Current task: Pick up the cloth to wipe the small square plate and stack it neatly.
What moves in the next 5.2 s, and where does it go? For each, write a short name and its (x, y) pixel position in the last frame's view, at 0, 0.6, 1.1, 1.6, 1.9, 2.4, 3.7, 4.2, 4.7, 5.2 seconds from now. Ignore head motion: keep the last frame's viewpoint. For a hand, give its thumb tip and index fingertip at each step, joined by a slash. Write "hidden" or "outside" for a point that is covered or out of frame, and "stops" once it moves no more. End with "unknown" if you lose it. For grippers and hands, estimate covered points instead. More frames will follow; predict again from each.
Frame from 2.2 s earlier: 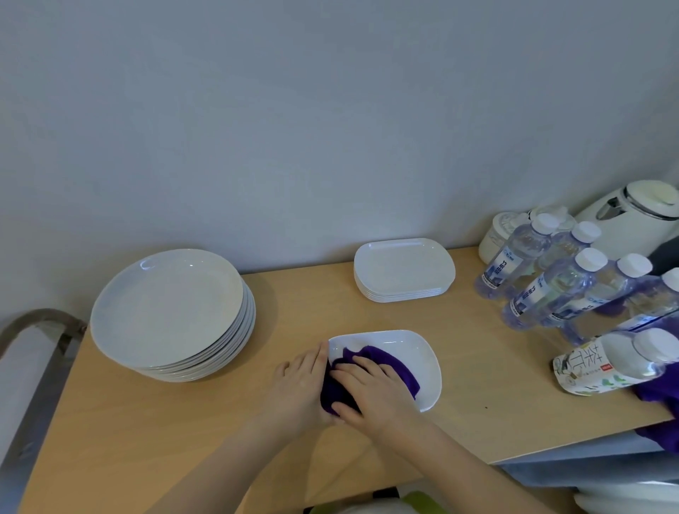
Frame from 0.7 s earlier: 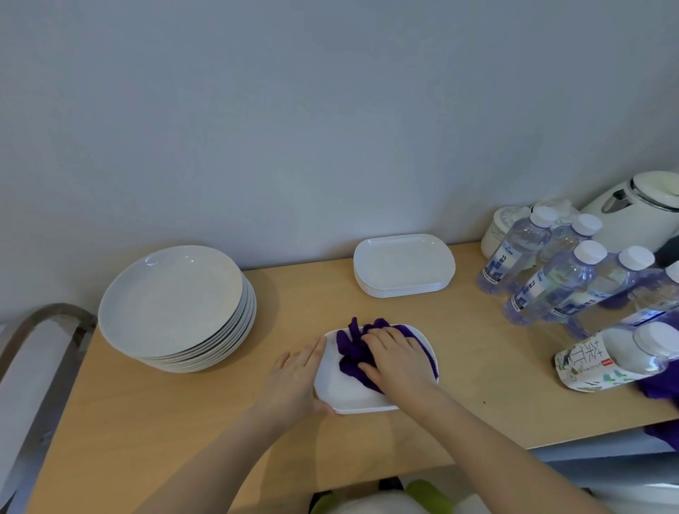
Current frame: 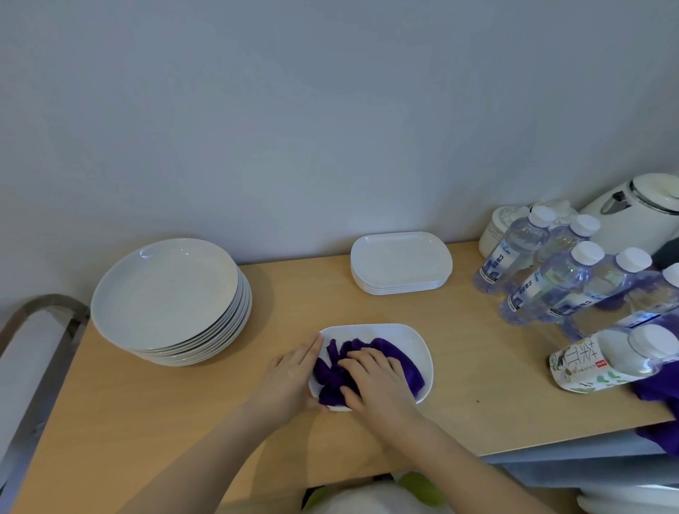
purple cloth: (364, 370) (363, 371) (360, 371) (362, 365) (376, 368) (374, 383) stops
small white square plate: (371, 367) (370, 366) (367, 366) (343, 349) (295, 326) (334, 303) (400, 264) (405, 259) stops
left hand: (331, 405)/(322, 331) (327, 336)/(317, 340) (314, 331)/(311, 338) (293, 314)/(294, 319) (245, 287)/(247, 291) (273, 268)/(278, 271) (385, 292)/(394, 261) (392, 288)/(397, 259) (406, 283)/(396, 259) (405, 281)/(395, 258)
right hand: (342, 381)/(338, 357) (339, 382)/(338, 357) (338, 378)/(337, 355) (348, 365)/(344, 347) (356, 368)/(357, 347) (351, 347)/(351, 311) (419, 288)/(408, 263) (419, 283)/(412, 261) (416, 276)/(417, 258) (413, 276)/(415, 257)

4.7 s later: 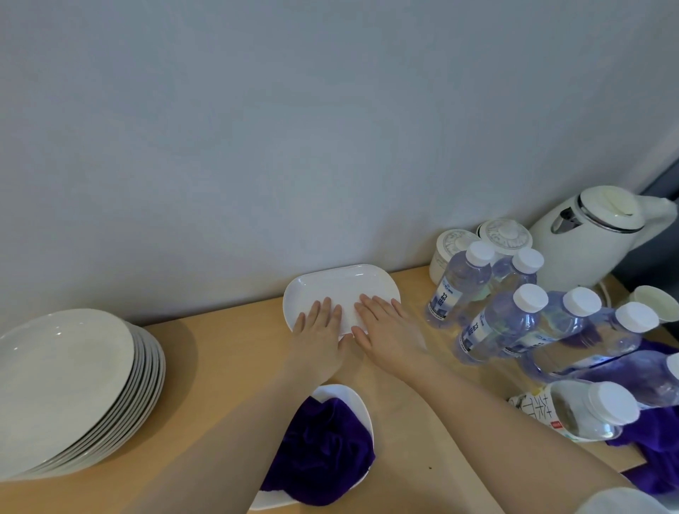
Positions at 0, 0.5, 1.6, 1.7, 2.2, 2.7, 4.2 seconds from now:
purple cloth: (320, 451) (320, 451) (320, 422) (317, 421) (283, 431) (288, 450) (283, 446)
small white square plate: (312, 447) (312, 447) (309, 433) (308, 432) (308, 432) (320, 436) (318, 429)
left hand: (346, 329)/(336, 300) (346, 326)/(335, 297) (259, 477)/(242, 404) (259, 494)/(242, 405) (258, 496)/(229, 397) (264, 494)/(251, 399) (271, 480)/(254, 401)
right hand: (355, 322)/(358, 297) (353, 320)/(356, 295) (290, 435)/(305, 390) (286, 428)/(303, 386) (240, 458)/(243, 416) (262, 470)/(259, 431) (256, 473)/(258, 420)

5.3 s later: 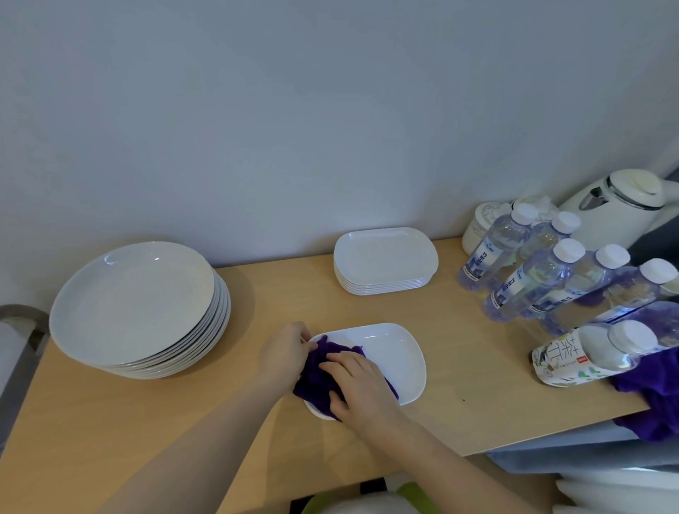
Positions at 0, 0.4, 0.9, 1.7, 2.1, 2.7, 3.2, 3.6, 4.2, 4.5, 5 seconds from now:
purple cloth: (337, 376) (337, 375) (347, 364) (356, 369) (366, 382) stops
small white square plate: (364, 370) (363, 370) (357, 361) (272, 308) (317, 319) (366, 304) (383, 273) (390, 261) (389, 257) stops
left hand: (311, 336)/(308, 339) (304, 336)/(304, 345) (301, 330)/(302, 336) (206, 276)/(213, 272) (245, 283)/(254, 282) (374, 344)/(368, 295) (364, 299)/(380, 265) (377, 318)/(376, 289) (387, 280)/(381, 257) (391, 280)/(378, 256) (375, 289)/(366, 268)
right hand: (329, 386)/(319, 359) (325, 389)/(326, 352) (341, 373)/(339, 347) (340, 363)/(341, 334) (331, 346)/(317, 307) (383, 349)/(376, 317) (402, 311)/(401, 296) (409, 278)/(401, 267) stops

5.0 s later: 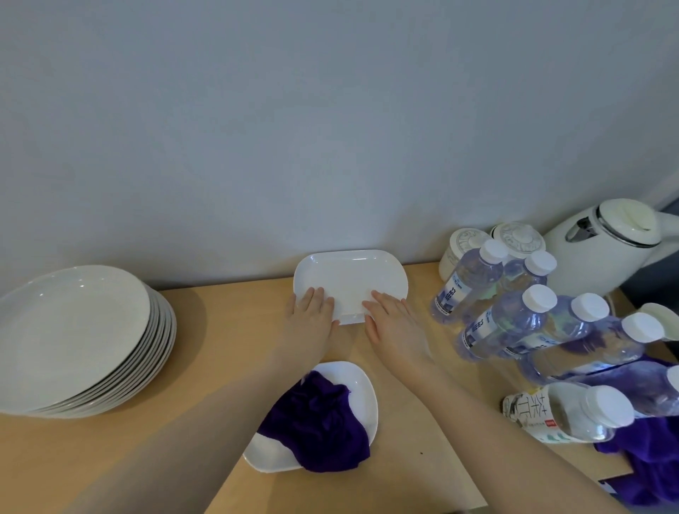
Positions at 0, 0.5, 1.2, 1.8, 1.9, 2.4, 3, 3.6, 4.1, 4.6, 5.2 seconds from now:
purple cloth: (316, 424) (304, 411) (316, 405) (306, 412) (306, 412) (340, 404) (303, 408) (337, 390) (308, 411) (296, 415) (297, 413)
left hand: (333, 321)/(326, 296) (261, 397)/(263, 378) (269, 468)/(257, 377) (264, 458)/(262, 374) (267, 464)/(262, 373) (266, 466)/(258, 371) (269, 465)/(259, 369) (269, 465)/(256, 368) (268, 465)/(260, 372) (236, 400)/(239, 398) (231, 410)/(224, 420)
right hand: (368, 314)/(364, 298) (302, 401)/(295, 378) (281, 406)/(288, 367) (245, 437)/(252, 407) (248, 436)/(255, 411) (311, 407)/(316, 377) (246, 435)/(250, 401) (322, 387)/(320, 363) (276, 442)/(278, 402) (271, 438)/(264, 406) (279, 421)/(268, 397)

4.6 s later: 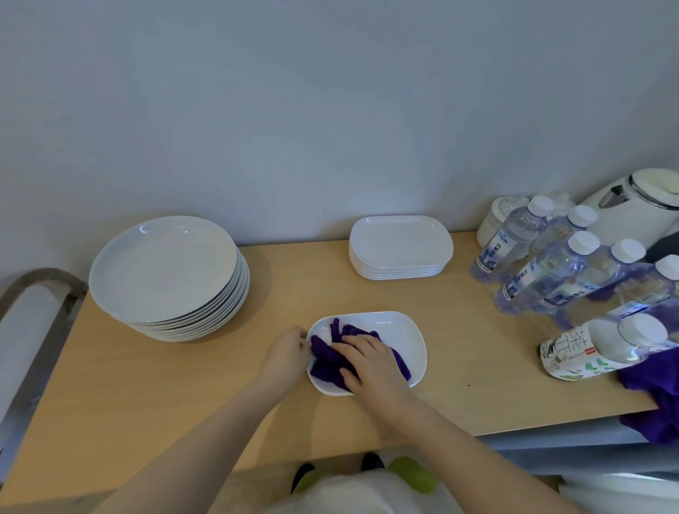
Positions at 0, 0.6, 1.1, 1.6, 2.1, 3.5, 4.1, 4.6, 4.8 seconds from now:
purple cloth: (353, 356) (354, 354) (362, 341) (369, 347) (376, 360) stops
small white square plate: (367, 353) (362, 350) (353, 341) (281, 304) (327, 280) (405, 242) stops
left hand: (307, 335)/(307, 335) (303, 344)/(299, 349) (285, 322)/(287, 329) (219, 287)/(222, 290) (263, 270)/(269, 273) (398, 261)/(399, 251) (399, 263)/(395, 248) (398, 261)/(394, 245) (386, 266)/(392, 250)
right hand: (341, 365)/(333, 340) (349, 350)/(336, 333) (364, 334)/(355, 314) (366, 336)/(365, 318) (343, 312)/(348, 271) (412, 271)/(411, 257) (413, 265)/(410, 246) (415, 260)/(410, 246) (416, 266)/(405, 256)

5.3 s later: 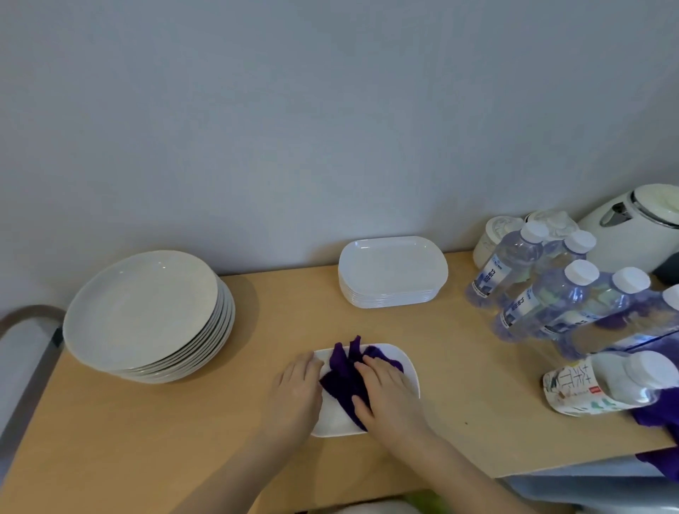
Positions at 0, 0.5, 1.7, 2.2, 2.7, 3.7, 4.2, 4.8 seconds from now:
purple cloth: (358, 382) (364, 379) (368, 360) (362, 385) (332, 382) (354, 354) (318, 391) (321, 331)
small white square plate: (362, 389) (355, 390) (350, 379) (355, 384) (355, 384) (332, 378) (347, 384) (327, 375)
left hand: (311, 406)/(317, 378) (320, 433)/(308, 363) (317, 420)/(292, 350) (318, 421)/(296, 351) (303, 411)/(297, 353) (274, 400)/(276, 373) (292, 398)/(293, 378) (257, 393)/(261, 370)
right hand: (352, 389)/(353, 355) (339, 384)/(349, 348) (354, 357)/(354, 338) (335, 409)/(335, 372) (305, 409)/(300, 374) (345, 353)/(346, 331) (313, 386)/(312, 363) (312, 330)/(303, 312)

